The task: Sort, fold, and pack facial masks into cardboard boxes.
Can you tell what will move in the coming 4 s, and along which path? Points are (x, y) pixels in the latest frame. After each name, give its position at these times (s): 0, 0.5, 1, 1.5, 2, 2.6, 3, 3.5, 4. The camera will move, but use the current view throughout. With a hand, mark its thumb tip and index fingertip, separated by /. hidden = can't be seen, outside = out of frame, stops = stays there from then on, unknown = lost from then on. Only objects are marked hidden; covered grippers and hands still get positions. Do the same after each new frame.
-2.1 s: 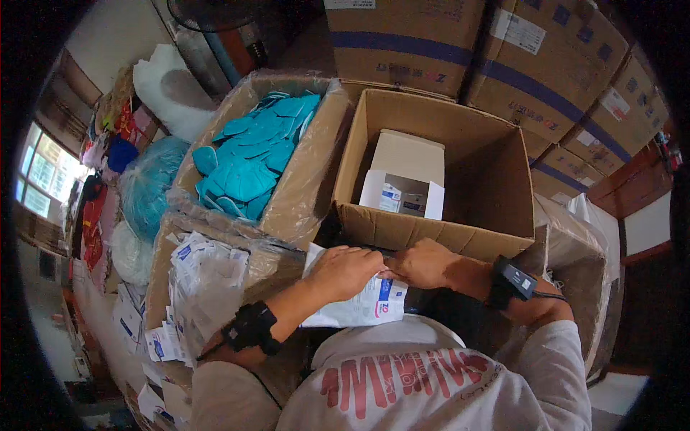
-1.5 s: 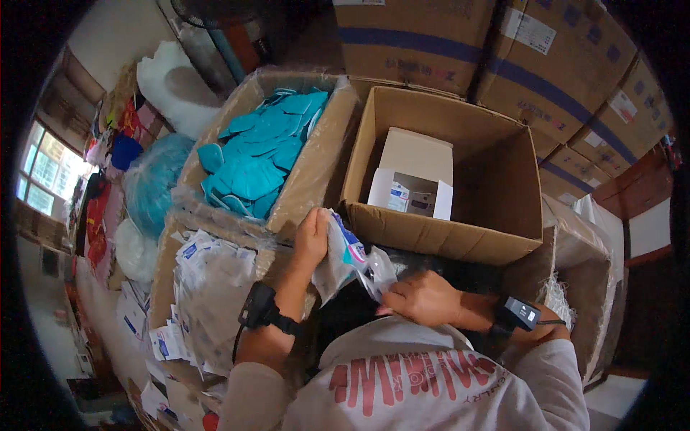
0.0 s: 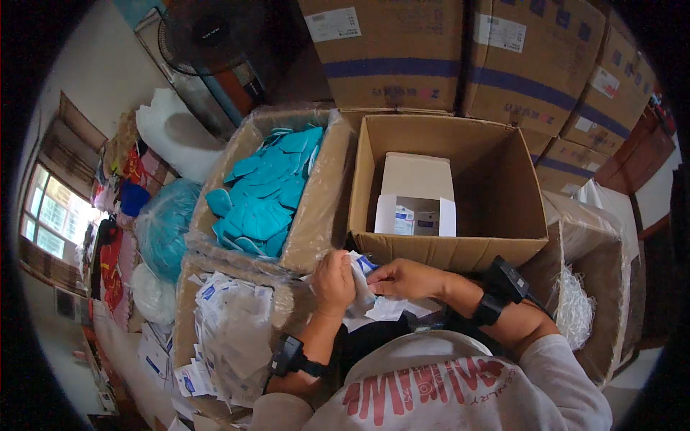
white plastic mask wrapper: (361, 289) (362, 292) (350, 271) (356, 286) (358, 286) (360, 290) (363, 302) (236, 281) (246, 307)
teal folded mask: hidden (365, 266) (480, 209) (417, 299) (411, 296) (412, 299) (420, 304) (427, 90) (383, 178)
teal folded mask: hidden hidden hidden hidden hidden hidden hidden (469, 171) (415, 237)
left hand: (348, 257)/(346, 255) (342, 258)/(341, 255) (313, 256)/(313, 251) (333, 258)/(335, 252) (339, 257)/(341, 251) (345, 267)/(347, 263) (358, 270)/(361, 264) (212, 272)/(211, 267) (278, 330)/(272, 324)
right hand: (372, 293)/(372, 295) (371, 273)/(372, 275) (463, 169)/(447, 178) (387, 266)/(379, 260) (384, 264)/(374, 253) (388, 260)/(379, 251) (387, 271)/(381, 263) (459, 125)/(451, 128) (416, 184)/(412, 191)

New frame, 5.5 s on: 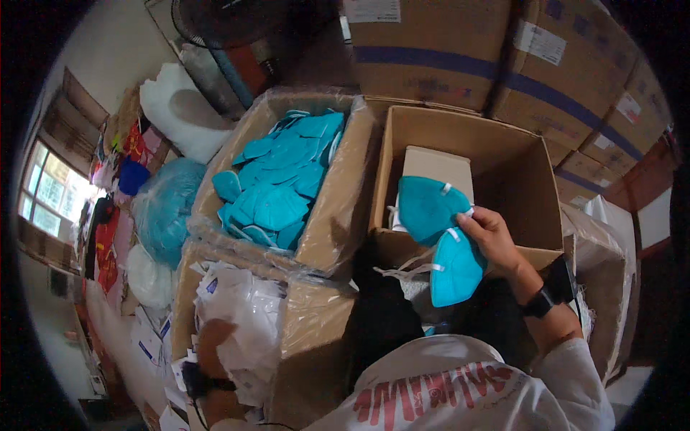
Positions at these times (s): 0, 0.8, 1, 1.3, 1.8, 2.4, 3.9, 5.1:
teal folded mask: (431, 207) (496, 238) (453, 232) (441, 250) (441, 268) (417, 288) hidden (382, 208)
teal folded mask: (456, 267) (400, 239) (424, 265) (435, 266) (439, 280) (413, 294) hidden (374, 214)
bunch of white elastic straps: (408, 269) hidden hidden hidden hidden (441, 278) (465, 352) (435, 254)
left hand: (219, 325)/(213, 326) (394, 239)/(380, 226) (415, 252)/(411, 236) (420, 252)/(418, 238) (435, 258)/(426, 248) (427, 223)/(420, 228) (436, 364)/(425, 356) (352, 100)/(365, 129)
right hand: (459, 219)/(454, 225) (516, 234)/(493, 234) (482, 235)/(480, 221) (459, 259)/(467, 239) (463, 265)/(463, 246) (453, 293)/(442, 293) (511, 348)/(509, 354) (459, 276)/(446, 291)

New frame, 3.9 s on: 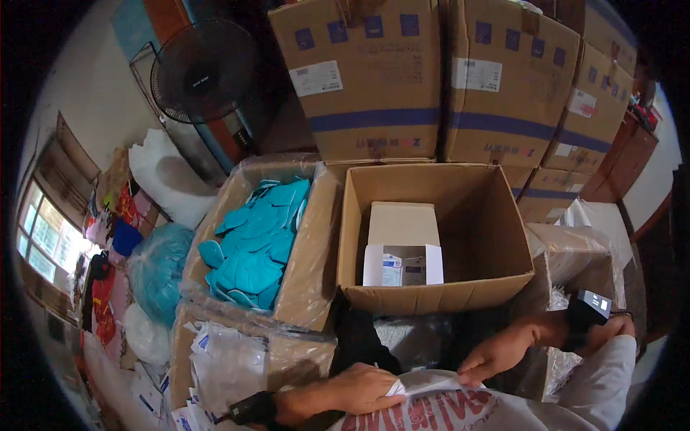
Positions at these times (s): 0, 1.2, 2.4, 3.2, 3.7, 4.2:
teal folded mask: hidden (313, 266) (267, 293) (367, 374) (318, 379) (353, 349)
teal folded mask: hidden (314, 277) (267, 302) (302, 358) (319, 381) (355, 351)
bunch of white elastic straps: (426, 386) (372, 305) (336, 312) (381, 331) (342, 340) (382, 347)
left hand: (398, 398)/(389, 393) (282, 192)/(297, 212) (272, 250)/(268, 254) (388, 357)/(377, 355) (351, 355)/(342, 351) (385, 306)/(375, 306)
right hand: (470, 378)/(475, 383) (407, 320)/(399, 334) (379, 319)/(380, 335) (398, 362)/(405, 359) (486, 343)/(485, 352) (430, 319)/(424, 325)

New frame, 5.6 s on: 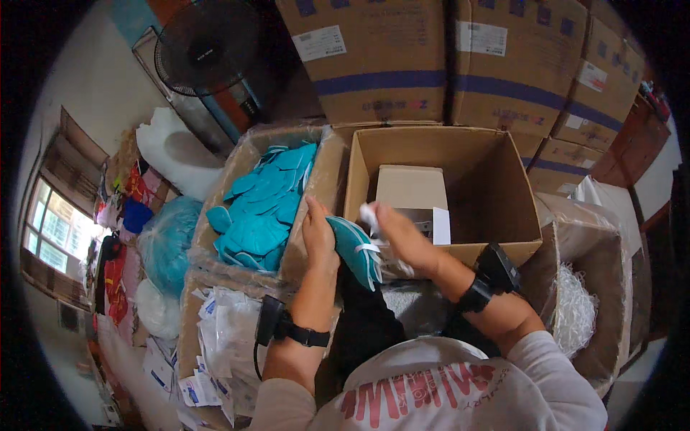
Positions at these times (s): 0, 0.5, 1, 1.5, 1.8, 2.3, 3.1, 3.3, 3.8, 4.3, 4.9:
teal folded mask: (356, 250) (363, 272) (287, 244) (256, 236) hidden hidden hidden hidden hidden hidden hidden
teal folded mask: (351, 254) (313, 250) (286, 246) hidden hidden hidden hidden hidden hidden hidden hidden
bunch of white elastic straps: (369, 219) (458, 222) (532, 225) hidden hidden hidden hidden hidden hidden hidden hidden
white plastic mask wrapper: hidden hidden hidden hidden hidden hidden (393, 202) (394, 196) (370, 301) (372, 320) (359, 283)
left hand: (300, 199)/(315, 204) (338, 216)/(343, 220) (244, 222)/(257, 224) (218, 207)/(211, 211) (244, 222)/(237, 216) (281, 261)/(283, 261) (324, 252)/(323, 246) (387, 220)/(381, 197) (396, 272)/(388, 270) (380, 271)/(380, 279) (318, 215)/(323, 223)
right hand: (369, 219)/(362, 223) (339, 259)/(345, 258) (548, 224)/(535, 227) (490, 218)/(493, 223) (403, 242)/(408, 233) (417, 247)/(420, 243) (427, 215)/(419, 207) (430, 213)/(422, 198) (410, 282)/(420, 279) (401, 303)/(405, 297) (401, 326)/(416, 315)

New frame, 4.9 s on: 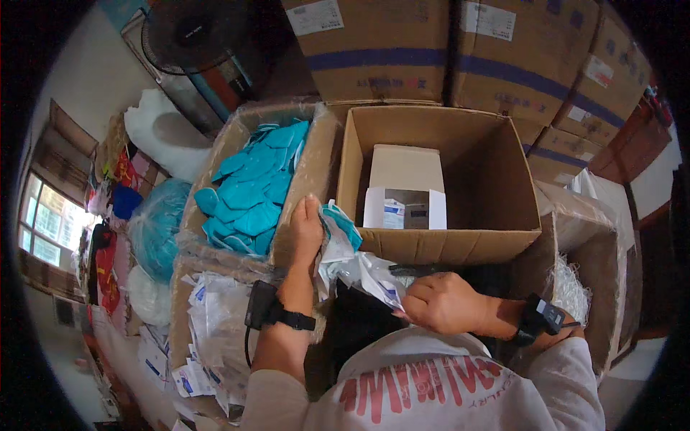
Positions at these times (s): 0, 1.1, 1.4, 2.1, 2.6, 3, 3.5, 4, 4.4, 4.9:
white plastic mask wrapper: (358, 272) (346, 279) (210, 307) (224, 311) stops
teal folded mask: (343, 224) (443, 163) (484, 168) (429, 207) (412, 218) (407, 239) (342, 247) (427, 273) (449, 257) (398, 211)
teal folded mask: hidden (418, 175) (462, 182) (403, 212) (408, 206) (411, 201) (443, 208) (410, 220) (413, 213) (401, 216)
left hand: (314, 196)/(318, 204) (289, 249)/(295, 249) (180, 305)/(176, 301) (246, 332)/(245, 336) (385, 250)/(380, 239) (392, 248)/(394, 240) (322, 251)/(323, 247) (400, 267)/(413, 246) (436, 260)/(440, 238) (372, 204)/(378, 195)
right hand: (401, 319)/(417, 307) (474, 168)/(454, 163) (512, 165)/(491, 160) (459, 195)/(445, 194) (442, 222)/(434, 218) (438, 237)/(434, 223) (469, 212)/(452, 206) (447, 230)/(432, 224) (442, 222)/(425, 218) (425, 249)/(415, 242)

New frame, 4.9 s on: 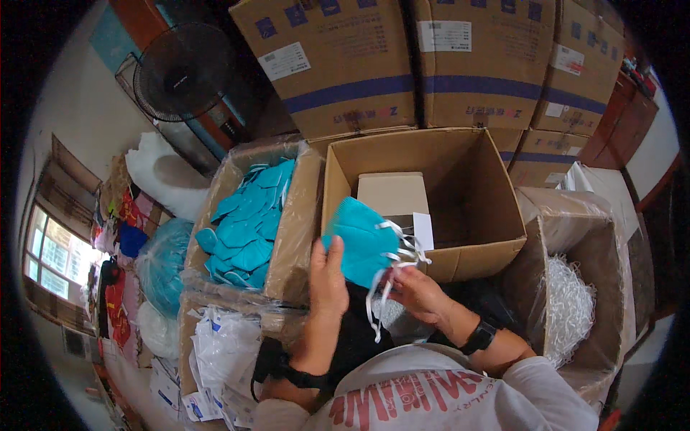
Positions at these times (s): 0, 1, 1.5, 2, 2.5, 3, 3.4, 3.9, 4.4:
teal folded mask: (361, 241) (353, 274) (294, 278) (350, 353) (341, 363) (349, 379) (315, 299) (302, 244) (266, 243)
teal folded mask: (364, 246) (357, 277) (298, 280) (355, 353) (345, 364) (332, 332) (320, 299) (309, 243) (272, 244)
left hand: (335, 238)/(343, 229) (352, 235)/(348, 228) (283, 226)/(287, 232) (357, 309)/(371, 305) (370, 346)/(366, 348) (366, 384)/(356, 380) (292, 240)/(306, 245) (276, 172)/(287, 187) (237, 181)/(250, 196)
right hand: (398, 273)/(389, 267) (361, 258)/(364, 244) (395, 276)/(392, 290) (387, 307)/(383, 319) (387, 339)/(395, 342) (448, 356)/(468, 365) (443, 243)/(442, 264) (349, 273)/(333, 304) (369, 298)/(365, 321)

